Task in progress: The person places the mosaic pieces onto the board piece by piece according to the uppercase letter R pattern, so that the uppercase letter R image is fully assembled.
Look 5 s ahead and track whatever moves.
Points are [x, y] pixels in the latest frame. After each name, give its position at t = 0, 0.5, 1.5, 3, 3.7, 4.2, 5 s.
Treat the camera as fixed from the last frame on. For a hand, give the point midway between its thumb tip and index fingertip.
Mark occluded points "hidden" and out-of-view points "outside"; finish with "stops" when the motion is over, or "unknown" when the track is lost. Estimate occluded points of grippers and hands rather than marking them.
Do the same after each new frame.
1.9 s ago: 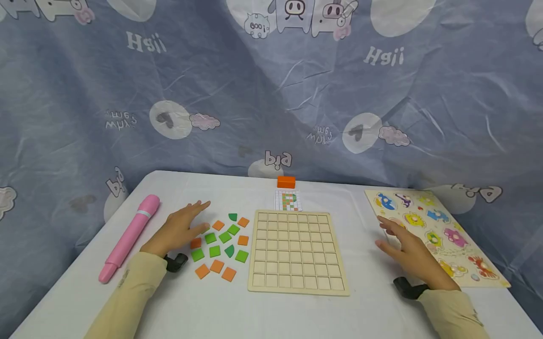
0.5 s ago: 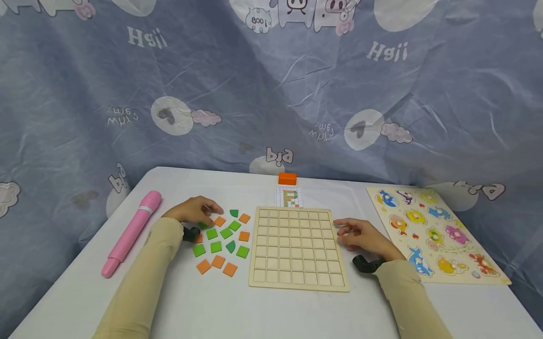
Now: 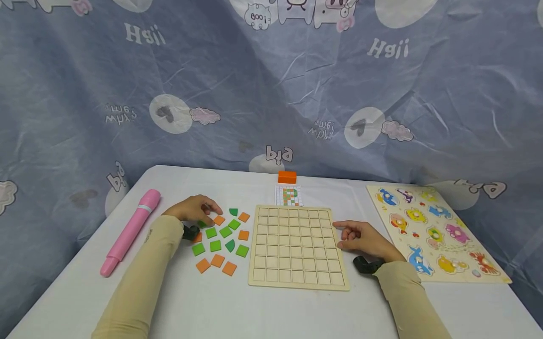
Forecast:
orange square tile: [219, 220] [219, 220] [233, 210] [273, 203] [283, 214] [284, 217] [283, 219]
left hand: [221, 221] [222, 222] [236, 212] [278, 205] [289, 215] [289, 218] [288, 223]

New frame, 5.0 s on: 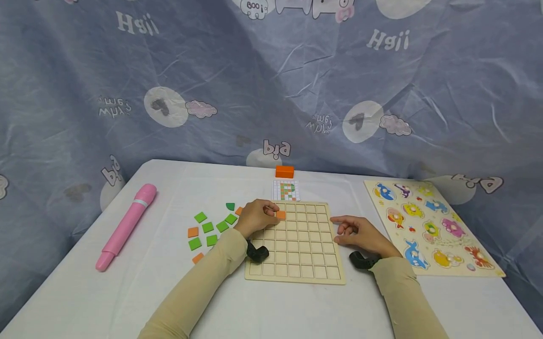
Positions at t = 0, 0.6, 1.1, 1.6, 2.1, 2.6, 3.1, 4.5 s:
left hand: [285, 218] [286, 215] [273, 213] [240, 203] [216, 196] [208, 201] [203, 212] [207, 215]

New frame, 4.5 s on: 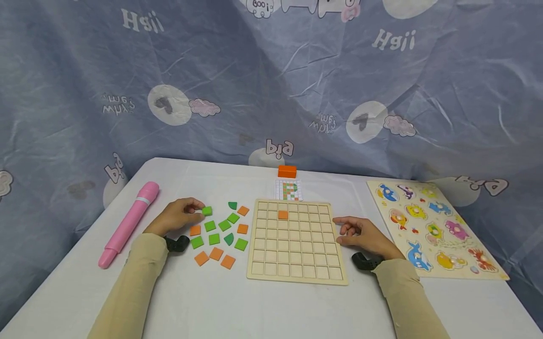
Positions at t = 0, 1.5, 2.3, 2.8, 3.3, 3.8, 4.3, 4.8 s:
light green square tile: [207, 211] [260, 206] [287, 205] [290, 208] [292, 214] stops
left hand: [209, 214] [264, 206] [290, 205] [294, 209] [297, 215] stops

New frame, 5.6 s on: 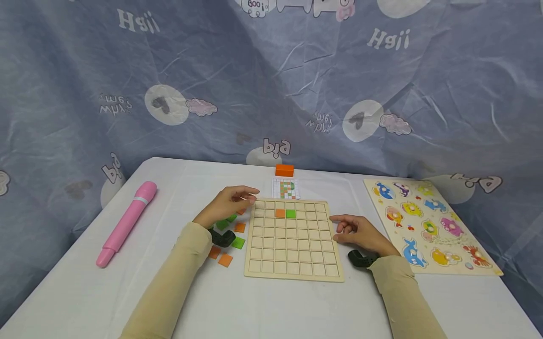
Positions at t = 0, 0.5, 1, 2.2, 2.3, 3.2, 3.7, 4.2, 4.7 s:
orange square tile: [241, 211] [241, 211] [241, 211] [241, 211] [241, 211] [241, 210] [240, 206] [243, 204] [260, 204]
left hand: [262, 198] [248, 194] [243, 201] [244, 209] [245, 210] [244, 210] [245, 206] [249, 202] [267, 203]

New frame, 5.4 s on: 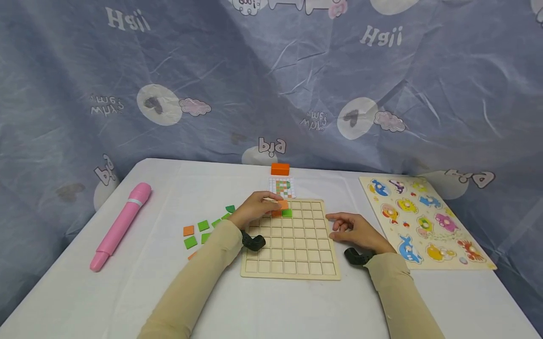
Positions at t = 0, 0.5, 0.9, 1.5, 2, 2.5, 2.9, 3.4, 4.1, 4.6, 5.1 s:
orange square tile: [283, 204] [293, 207] [296, 211] stops
left hand: [288, 203] [299, 206] [303, 209] [303, 213] [302, 213] [280, 208] [261, 204] [241, 195] [236, 206] stops

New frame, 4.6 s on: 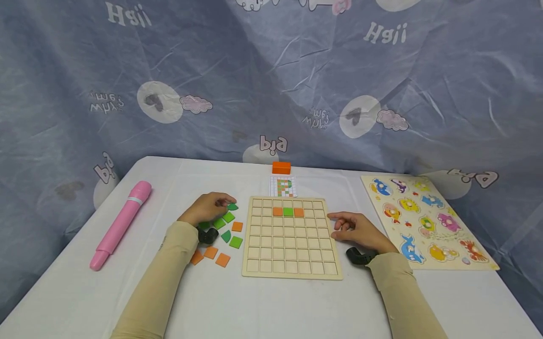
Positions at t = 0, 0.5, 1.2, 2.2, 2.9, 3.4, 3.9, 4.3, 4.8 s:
dark green quarter-circle tile: [232, 206] [231, 204] [243, 196] [277, 201] [304, 202] [309, 203] [312, 206] [310, 210] [310, 212]
left hand: [236, 206] [234, 206] [248, 198] [282, 204] [311, 201] [314, 202] [317, 206] [314, 211] [314, 212]

